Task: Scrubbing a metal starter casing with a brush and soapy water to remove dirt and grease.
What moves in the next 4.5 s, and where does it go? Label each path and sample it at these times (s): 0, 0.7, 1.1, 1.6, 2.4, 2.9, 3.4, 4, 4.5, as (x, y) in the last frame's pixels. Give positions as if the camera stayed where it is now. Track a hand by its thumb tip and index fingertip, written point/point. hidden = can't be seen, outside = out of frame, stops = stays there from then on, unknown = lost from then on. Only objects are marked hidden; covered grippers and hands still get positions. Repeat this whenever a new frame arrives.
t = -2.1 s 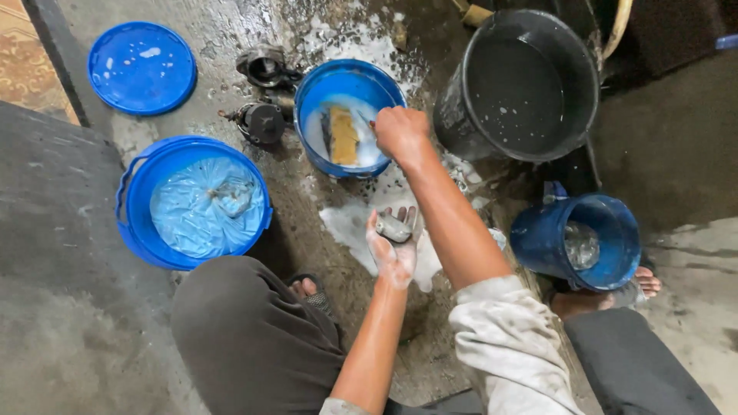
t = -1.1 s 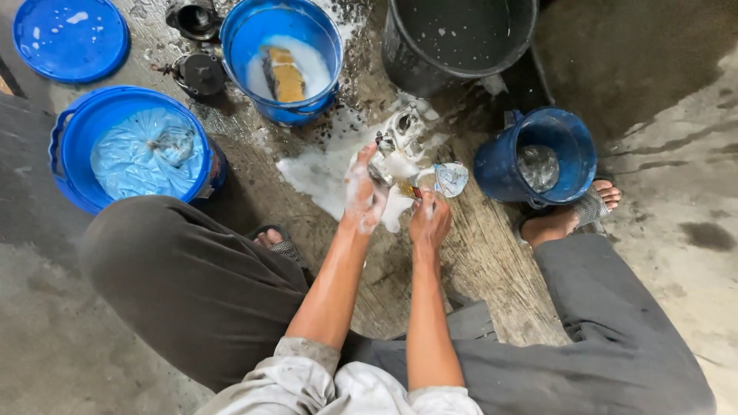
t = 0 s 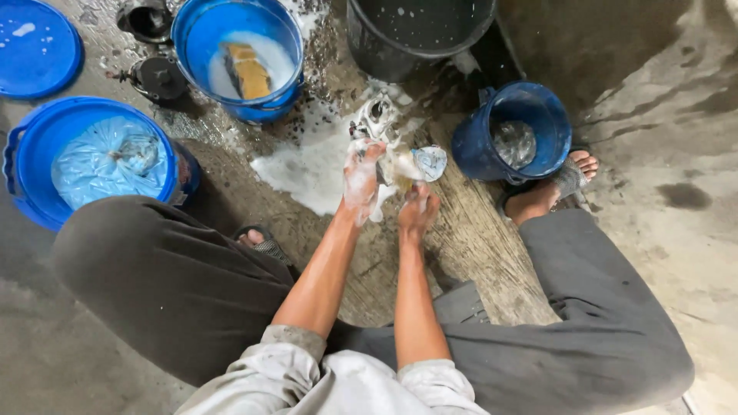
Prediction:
small round metal starter casing: (381, 169) (377, 162) (379, 165) (382, 158) (381, 159) (378, 157) (369, 154) (361, 151) (379, 153)
wire brush with red handle: (404, 173) (402, 169) (404, 169) (412, 176) (403, 179) (395, 190) (393, 183) (396, 185) (387, 185)
left hand: (379, 140)/(374, 138) (375, 140)/(370, 143) (375, 138)/(372, 141) (367, 135)/(368, 136) (376, 134)/(379, 129) (372, 132)/(377, 127) (359, 136)/(363, 135) (349, 126)/(355, 125) (361, 134)/(367, 132)

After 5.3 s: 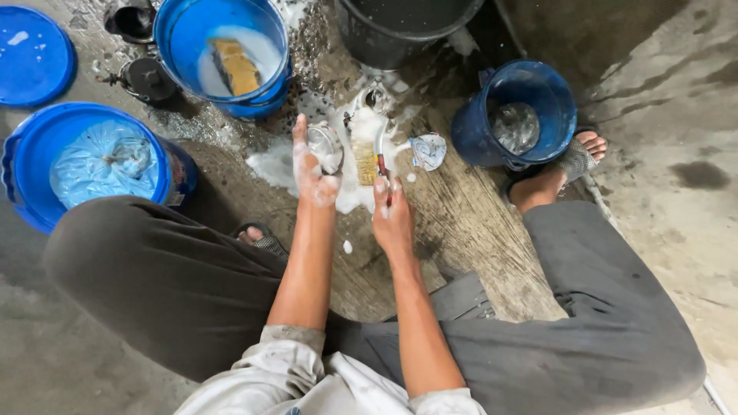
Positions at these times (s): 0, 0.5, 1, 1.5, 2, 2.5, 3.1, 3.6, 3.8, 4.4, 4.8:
small round metal starter casing: (325, 146) (334, 155) (347, 154) (356, 150) (350, 153) (361, 165) (371, 163) (357, 157) (357, 156) (354, 158) (350, 155)
wire brush with red handle: (371, 152) (367, 147) (382, 129) (393, 179) (392, 155) (400, 137) (409, 130) (399, 165) (400, 163) (395, 177) (397, 146)
left hand: (295, 123)/(308, 136) (311, 122)/(317, 133) (324, 119)/(329, 131) (343, 114)/(346, 129) (346, 141)/(341, 134) (334, 128)/(340, 138) (364, 130)/(362, 134) (347, 112)/(360, 134) (350, 114)/(363, 134) (347, 112)/(356, 134) (313, 111)/(339, 139)
right hand: (387, 182)/(387, 179) (380, 186)/(382, 158) (382, 183)/(385, 165) (405, 202)/(410, 178) (402, 194)/(409, 167) (397, 195)/(404, 171) (406, 192)/(415, 168) (406, 196)/(412, 175) (411, 196)/(418, 170) (404, 197)/(412, 173) (398, 193)/(406, 170)

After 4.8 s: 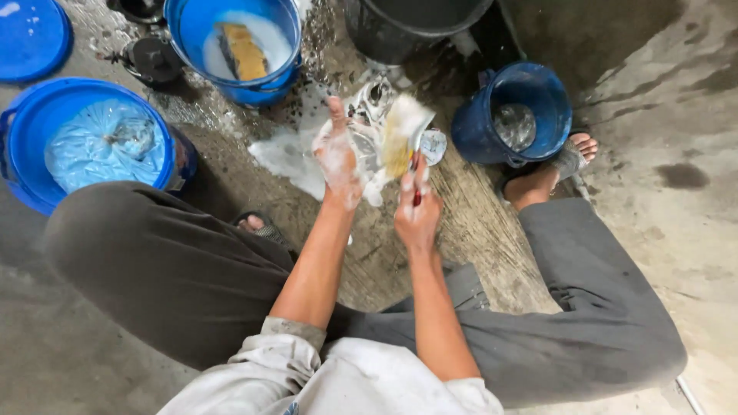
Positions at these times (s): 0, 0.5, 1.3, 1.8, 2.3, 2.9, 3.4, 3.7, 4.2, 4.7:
small round metal starter casing: (359, 148) (350, 146) (358, 151) (368, 142) (353, 136) (360, 138) (368, 142) (373, 141) (369, 140) (345, 154)
wire brush with red handle: (404, 142) (440, 143) (420, 111) (421, 120) (395, 158) (398, 165) (404, 170) (408, 162) (399, 146) (291, 34)
left hand: (326, 102)/(349, 131) (290, 99)/(330, 133) (316, 111)/(350, 131) (345, 113)/(380, 127) (333, 107)/(343, 107) (368, 120)/(365, 127) (382, 124)/(377, 130) (390, 126)/(381, 130) (366, 125)/(372, 138) (330, 149)/(329, 143)
right hand: (402, 188)/(411, 166) (410, 179)/(408, 189) (368, 168)/(391, 163) (392, 157)/(407, 169) (428, 161)/(406, 190) (418, 170)/(400, 190) (430, 171)/(406, 192) (430, 173)/(402, 194) (428, 163)/(401, 193) (325, 70)/(322, 40)

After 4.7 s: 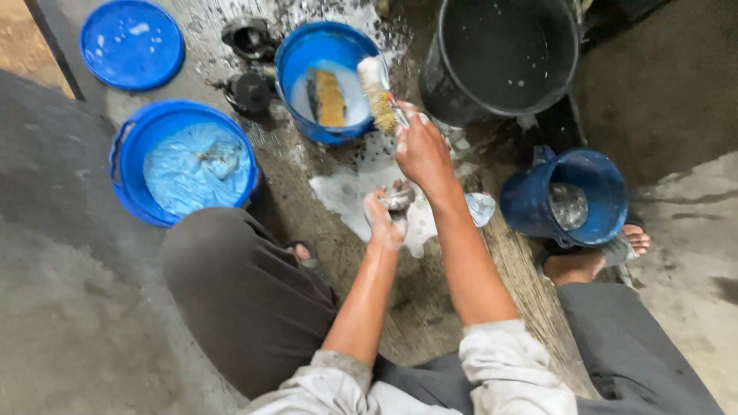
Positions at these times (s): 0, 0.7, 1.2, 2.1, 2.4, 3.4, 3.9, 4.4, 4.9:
small round metal starter casing: (398, 199) (397, 190) (407, 195) (430, 194) (427, 196) (431, 194) (423, 201) (417, 207) (417, 200)
wire brush with red handle: (381, 97) (379, 91) (447, 201) (452, 215) (456, 208) (451, 221) (443, 213) (441, 218) (434, 223)
left hand: (386, 194)/(384, 188) (389, 175)/(393, 170) (396, 176)/(395, 164) (408, 173)/(410, 159) (404, 173)/(407, 162) (413, 175)/(415, 169) (406, 179)/(406, 173) (399, 183)/(400, 178) (401, 180)/(400, 178)
right hand: (405, 129)/(406, 104) (410, 129)/(413, 97) (476, 221)/(442, 242) (472, 234)/(449, 235) (479, 233)/(453, 232) (472, 236)/(443, 236) (464, 232)/(435, 232) (454, 234)/(438, 237) (444, 238)/(444, 237)

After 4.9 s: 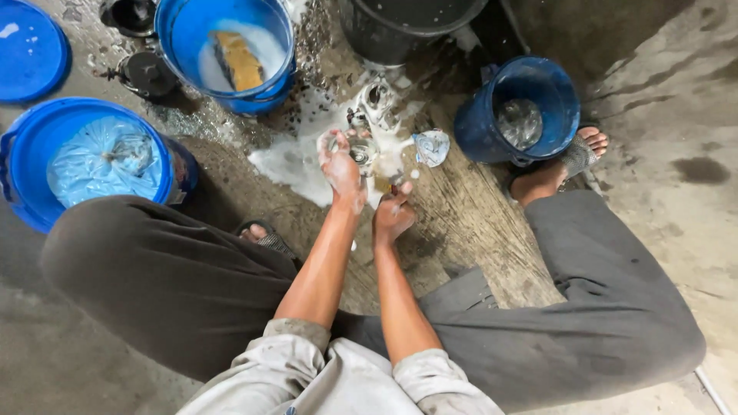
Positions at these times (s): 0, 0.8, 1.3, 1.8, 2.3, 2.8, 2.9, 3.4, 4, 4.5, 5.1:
wire brush with red handle: (386, 173) (391, 182) (392, 171) (393, 174) (389, 170) (419, 148) (417, 124) (377, 168) (393, 167) (391, 178) (402, 172)
left hand: (338, 133)/(337, 130) (344, 133)/(340, 131) (345, 127)/(345, 126) (338, 122)/(350, 131) (329, 116)/(335, 126) (332, 142)/(342, 144) (332, 141)/(344, 145) (343, 121)/(350, 126) (356, 122)/(363, 119) (363, 126)/(369, 126) (352, 123)/(358, 124)
right hand: (398, 186)/(399, 185) (422, 181)/(398, 190) (418, 174)/(397, 189) (423, 166)/(409, 184) (419, 175)/(407, 189) (440, 161)/(408, 178) (433, 158)/(403, 172) (407, 168)/(395, 189) (418, 173)/(400, 181) (423, 176)/(404, 185) (421, 181)/(405, 192)

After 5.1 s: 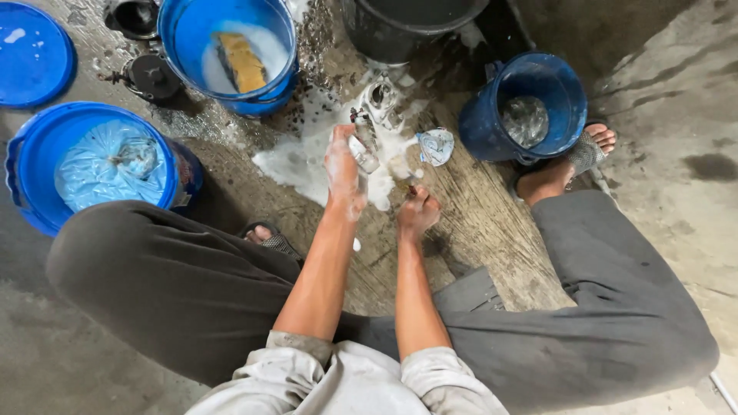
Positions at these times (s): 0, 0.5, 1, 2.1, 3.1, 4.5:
small round metal starter casing: (363, 153) (361, 136) (359, 145) (352, 143) (356, 139) (317, 133)
wire brush with red handle: (404, 169) (405, 154) (394, 165) (396, 168) (439, 118) (408, 163)
left hand: (352, 121)/(358, 121) (364, 130)/(369, 129) (360, 134)/(367, 130) (348, 136)/(359, 135) (333, 116)/(344, 121) (329, 118)/(325, 115)
right hand: (423, 178)/(407, 189) (428, 173)/(409, 180) (422, 173)/(406, 181) (417, 179)/(405, 190) (431, 144)/(410, 163) (422, 164)/(405, 183)

